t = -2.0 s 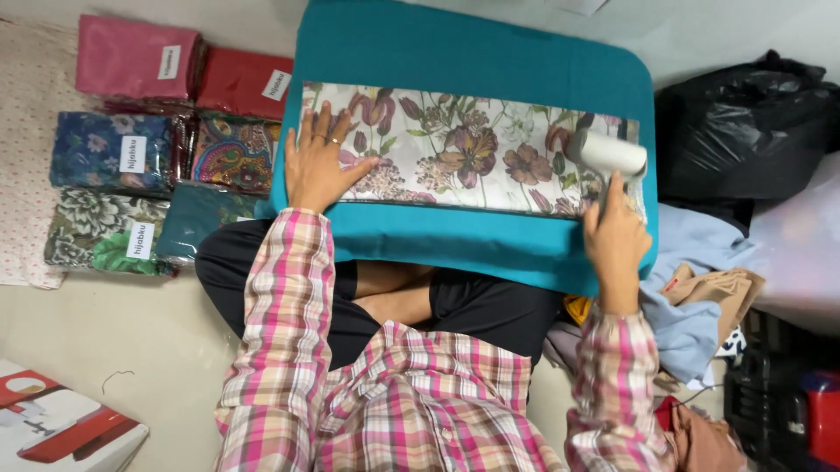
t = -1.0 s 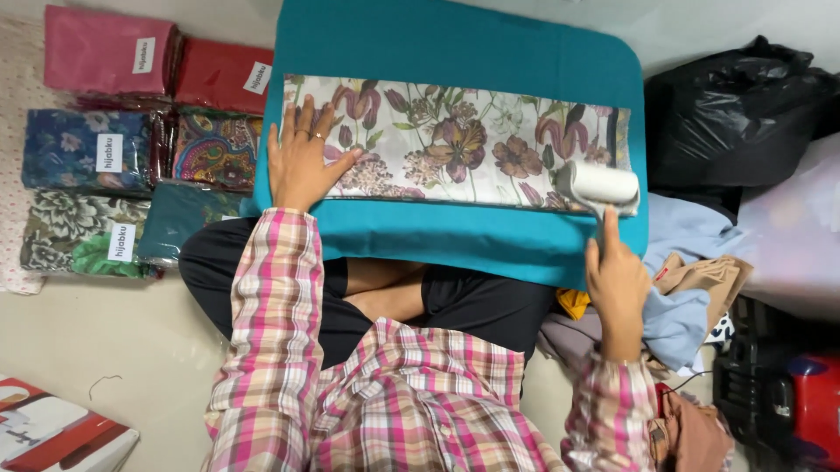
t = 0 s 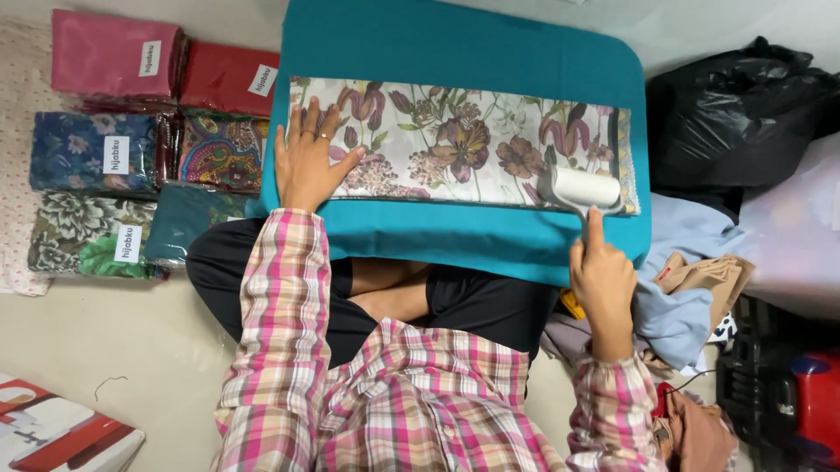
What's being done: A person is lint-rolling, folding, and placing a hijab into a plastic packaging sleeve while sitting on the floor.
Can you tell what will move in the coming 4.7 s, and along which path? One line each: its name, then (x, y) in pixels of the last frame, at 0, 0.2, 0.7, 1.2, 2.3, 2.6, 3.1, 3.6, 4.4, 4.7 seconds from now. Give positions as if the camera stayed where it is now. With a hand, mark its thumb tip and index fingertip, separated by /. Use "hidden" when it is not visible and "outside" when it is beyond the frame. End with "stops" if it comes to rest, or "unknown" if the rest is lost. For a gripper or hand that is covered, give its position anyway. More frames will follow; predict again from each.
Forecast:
white lint roller: (585, 194) (589, 138) (508, 196) (447, 156) (299, 117) (328, 194) (476, 161) (623, 143) outside outside
left hand: (363, 150)/(337, 106) (364, 150)/(337, 106) (352, 144)/(335, 108) (347, 144)/(333, 110) (328, 161)/(271, 102) (328, 158)/(307, 95) (371, 171)/(347, 119) (374, 179)/(346, 116) stops
right hand: (584, 241)/(593, 210) (583, 175)/(594, 140) (516, 248)/(526, 211) (472, 202)/(475, 167) (347, 160)/(339, 119) (402, 228)/(385, 193) (496, 202)/(502, 163) (605, 177)/(622, 150) outside outside

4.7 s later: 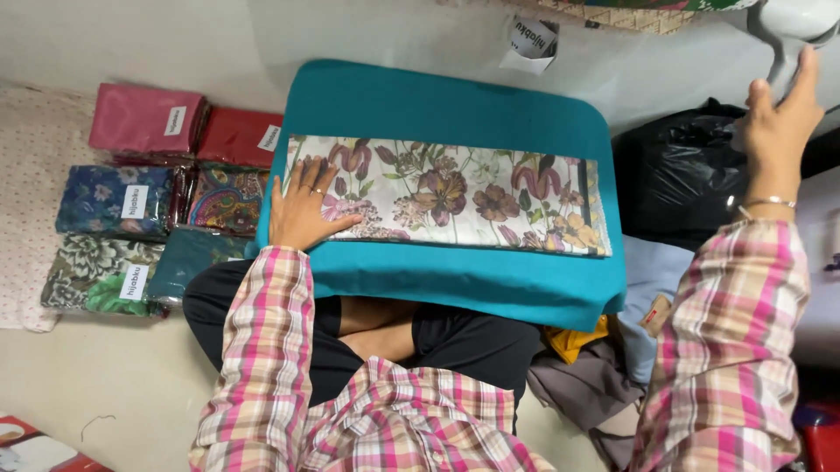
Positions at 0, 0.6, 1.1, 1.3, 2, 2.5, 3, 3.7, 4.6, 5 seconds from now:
white floral hijab: (444, 195) (442, 192) (464, 199) (468, 213) (436, 218) (370, 220) (376, 214) (381, 207) (380, 215) (375, 218)
white lint roller: (795, 29) (749, 104) (749, 104) (749, 104) (749, 104) hidden hidden hidden hidden hidden
left hand: (361, 218)/(335, 166) (299, 225)/(315, 214) (221, 114)/(228, 118) (251, 109)/(256, 113) (483, 247)/(478, 209) (362, 203)/(364, 198) (324, 184)/(322, 175) (323, 184)/(318, 171) (326, 191)/(324, 171) (345, 195)/(348, 176)
right hand: (766, 81)/(807, 51) (587, 259)/(578, 238) (723, 205)/(723, 195) (697, 196)/(687, 200) (593, 271)/(598, 269) (398, 258)/(384, 220) (446, 250)/(451, 205) (459, 250)/(447, 243) (414, 156)/(415, 161) (407, 197)/(407, 183)

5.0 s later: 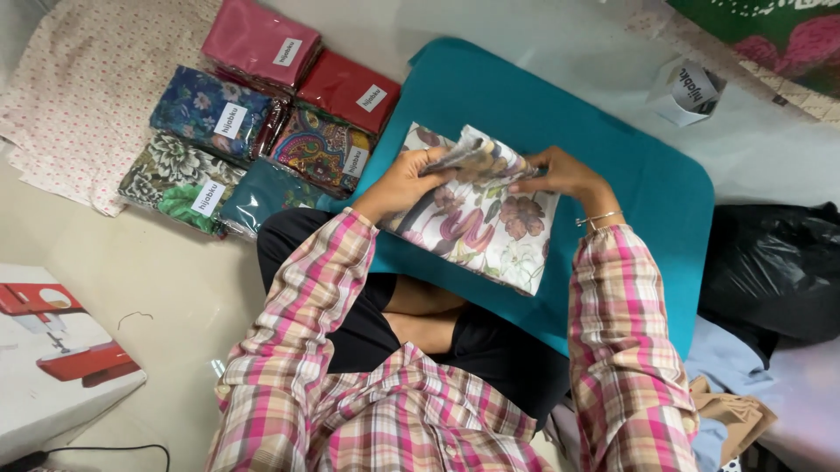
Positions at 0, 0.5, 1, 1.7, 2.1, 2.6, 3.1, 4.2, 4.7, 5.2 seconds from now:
white floral hijab: (470, 207) (473, 204) (472, 206) (475, 200) (499, 225) (738, 154) (554, 214) stops
white lint roller: hidden hidden hidden hidden hidden hidden outside (557, 153) (568, 229) (602, 181)
left hand: (459, 176)/(468, 159) (431, 164)/(415, 143) (454, 167)/(464, 128) (516, 281)/(536, 243) (547, 210)/(554, 204) (667, 101)/(694, 105) (547, 259)/(551, 245) (525, 235)/(514, 182) (519, 231)/(525, 188) (520, 230)/(518, 192)
right hand: (507, 196)/(508, 182) (534, 184)/(554, 161) (501, 215)/(542, 190) (558, 239)/(556, 205) (593, 245)/(602, 232) outside outside (553, 206)/(566, 173) (566, 282)/(580, 250) (593, 224)/(611, 196)

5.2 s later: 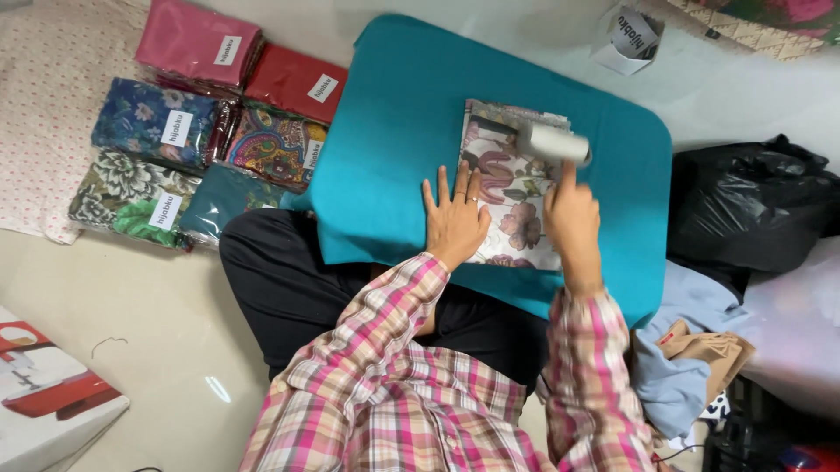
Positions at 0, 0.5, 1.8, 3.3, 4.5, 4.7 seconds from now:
white floral hijab: (514, 185) (514, 185) (514, 185) (514, 185) (505, 161) (508, 152)
white lint roller: (558, 148) (508, 142) (555, 219) hidden (834, 161) (834, 161)
left hand: (484, 207)/(477, 170) (491, 197)/(463, 160) (484, 204)/(483, 170) (463, 229)/(501, 208) (485, 150)/(473, 156) (476, 134)/(466, 146)
right hand: (554, 191)/(569, 161) (515, 192)/(521, 157) (556, 273)/(565, 240) outside (553, 170)/(551, 184) (566, 148)/(558, 157)

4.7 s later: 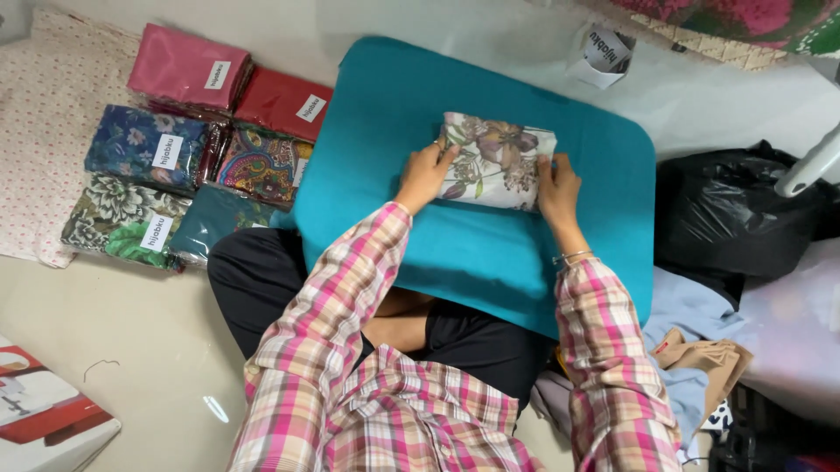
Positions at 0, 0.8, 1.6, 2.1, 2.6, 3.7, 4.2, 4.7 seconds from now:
white floral hijab: (493, 161) (493, 163) (483, 198) stops
white lint roller: (816, 160) (816, 160) (816, 160) (816, 160) (825, 145) (510, 190) (509, 177) (485, 207)
left hand: (461, 145)/(452, 156) (478, 136)/(459, 130) (440, 230)/(445, 212) (440, 207)/(437, 213) (480, 202)/(478, 167) (468, 203)/(464, 167) (470, 225)/(446, 161) (451, 194)/(446, 158)
right hand: (550, 155)/(543, 165) (534, 137)/(538, 151) (523, 246)/(520, 226) (518, 235)/(510, 227) (806, 145)/(819, 158) (524, 243)/(526, 208) (525, 228)/(528, 194) (506, 261)/(503, 225)

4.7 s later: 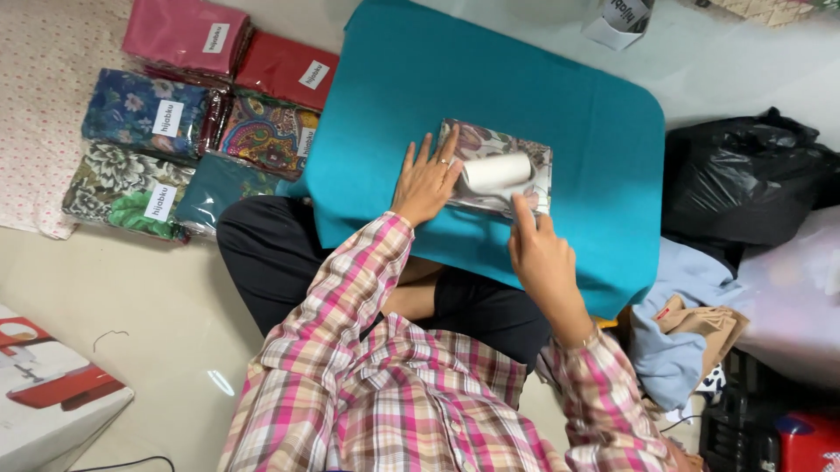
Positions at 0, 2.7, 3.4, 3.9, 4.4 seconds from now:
white lint roller: (499, 177) outside hidden hidden hidden
clear plastic sleeve: hidden outside (416, 208) (398, 197) (420, 209)
left hand: (460, 166)/(455, 129) outside (346, 221)/(355, 216) (296, 217)/(301, 206) (315, 221)/(315, 211)
right hand: (517, 234)/(514, 197) (742, 170)/(775, 144) (494, 226)/(498, 179) (499, 220)/(503, 201) (523, 218)/(528, 215)

